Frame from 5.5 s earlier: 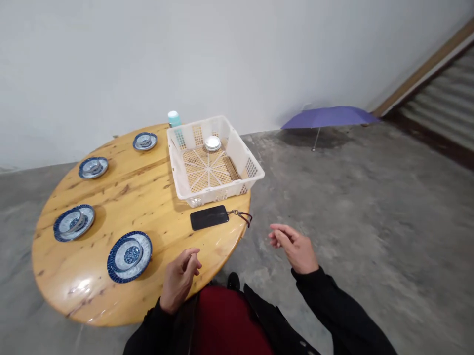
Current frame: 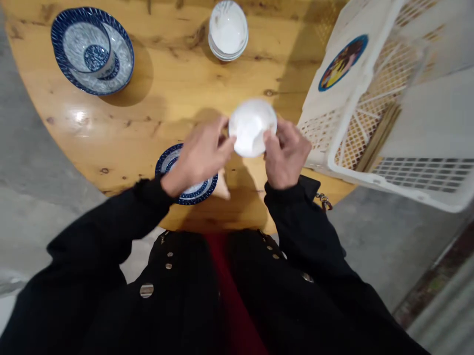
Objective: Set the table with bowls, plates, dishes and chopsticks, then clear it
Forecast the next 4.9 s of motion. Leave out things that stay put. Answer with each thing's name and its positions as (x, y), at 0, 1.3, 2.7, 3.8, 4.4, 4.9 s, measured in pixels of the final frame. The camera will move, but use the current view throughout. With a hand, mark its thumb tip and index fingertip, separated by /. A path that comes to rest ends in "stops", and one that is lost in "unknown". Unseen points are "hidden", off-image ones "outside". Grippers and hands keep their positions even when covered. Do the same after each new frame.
small white dish: (253, 127) (237, 190) (234, 189) stops
small white dish: (228, 28) (228, 28) (228, 28) (228, 28) (228, 28) (224, 39)
left hand: (236, 139)/(235, 137) (229, 202)/(227, 211) (224, 266)/(225, 264) (77, 270)/(93, 257) (66, 170)/(84, 174) (60, 118)/(79, 130)
right hand: (268, 133)/(264, 129) (249, 196)/(248, 191) (261, 250)/(255, 242) (135, 261)/(133, 253) (203, 71)/(200, 78) (222, 51)/(217, 66)

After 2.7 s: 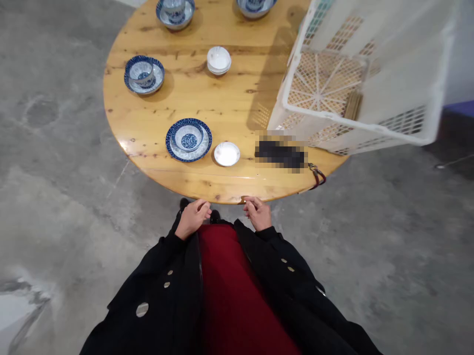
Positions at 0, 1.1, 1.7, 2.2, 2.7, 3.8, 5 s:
small white dish: (218, 58) (218, 58) (218, 58) (218, 64) (213, 63) (147, 107) (160, 112)
left hand: (209, 204)/(212, 210) (98, 187)/(109, 188) (113, 122)/(121, 131) (119, 95)/(126, 107) (126, 94)/(130, 102) (124, 93)/(124, 103) (130, 98)/(135, 106)
right hand: (247, 201)/(244, 200) (138, 188)/(138, 186) (201, 73)/(199, 77) (216, 69)/(213, 76) (210, 62)/(204, 82) (142, 109)/(136, 114) (153, 115)/(147, 116)

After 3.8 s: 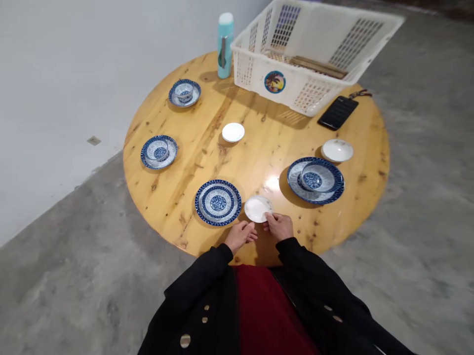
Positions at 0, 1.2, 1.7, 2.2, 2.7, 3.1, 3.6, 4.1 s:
small white dish: (258, 209) (260, 200) (264, 197) (263, 198) stops
left hand: (257, 222)/(255, 231) (259, 219)/(260, 221) (267, 213)/(268, 214) (266, 213)/(266, 216) (259, 232)/(257, 234) (234, 243)/(234, 241) (225, 253)/(224, 251) (195, 248)/(198, 245)
right hand: (266, 214)/(266, 223) (269, 206)/(268, 213) (276, 199)/(273, 206) (274, 201)/(273, 207) (276, 207)/(276, 216) (277, 229)/(274, 237) (267, 225)/(264, 229) (212, 240)/(213, 242)

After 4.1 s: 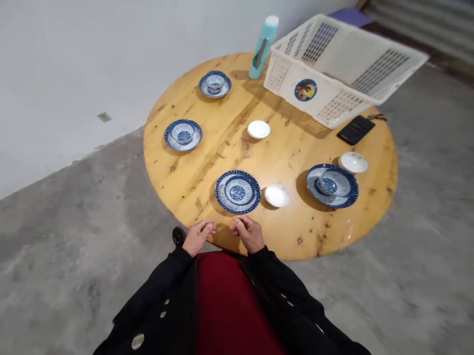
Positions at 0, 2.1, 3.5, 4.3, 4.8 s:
small white dish: (258, 129) hidden (202, 160) (199, 156) (199, 156)
left hand: (216, 224)/(215, 224) (195, 161)/(197, 165) (188, 154)/(195, 157) (179, 153)/(183, 161) (179, 148)/(181, 154)

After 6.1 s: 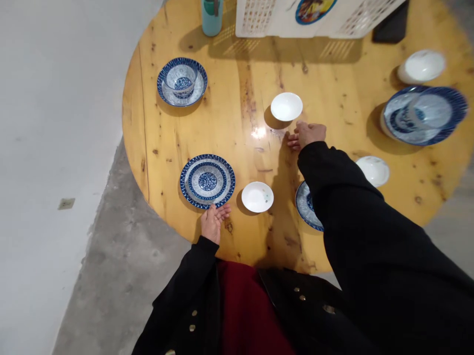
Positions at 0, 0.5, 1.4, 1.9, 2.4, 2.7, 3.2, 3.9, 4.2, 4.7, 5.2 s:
small white dish: (287, 106) (287, 106) (287, 106) (286, 100) (276, 112) (251, 209) (127, 258) (119, 201) (129, 170) (136, 156) (145, 125)
left hand: (215, 201)/(221, 207) (216, 201)/(222, 209) (216, 199)/(222, 204) (222, 207)/(228, 210) (240, 201)/(241, 197) (236, 211)/(236, 212) (133, 252)/(137, 257) (116, 204)/(120, 206) (125, 174)/(128, 179) (144, 100)/(148, 110) (159, 80)/(156, 88)
right hand: (297, 124)/(294, 131) (298, 126)/(295, 133) (293, 111)/(294, 119) (285, 113)/(285, 117) (276, 126)/(280, 132) (258, 201)/(268, 214) (155, 249)/(159, 259) (139, 204)/(139, 208) (147, 178)/(146, 181) (151, 167)/(152, 174) (155, 142)/(156, 149)

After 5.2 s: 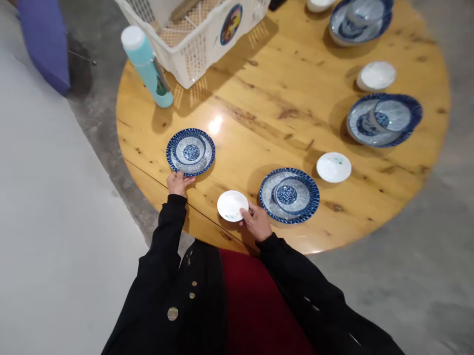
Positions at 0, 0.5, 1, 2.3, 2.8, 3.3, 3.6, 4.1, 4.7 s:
small white dish: (233, 206) (217, 196) (221, 176) (222, 173) (223, 173) (221, 175) (222, 175) (220, 179) (218, 179)
left hand: (183, 167)/(183, 174) (181, 163)/(180, 170) (181, 163)/(180, 171) (215, 178)/(212, 184) (218, 177)/(215, 185) (217, 179)/(215, 187) (216, 180)/(215, 187) (215, 182)/(214, 190) (211, 181)/(212, 188)
right hand: (240, 210)/(242, 214) (225, 200)/(225, 203) (228, 180)/(229, 184) (228, 177)/(230, 179) (229, 180)/(230, 183) (228, 181)/(229, 185) (227, 182)/(229, 187) (225, 186)/(228, 189) (223, 186)/(227, 190)

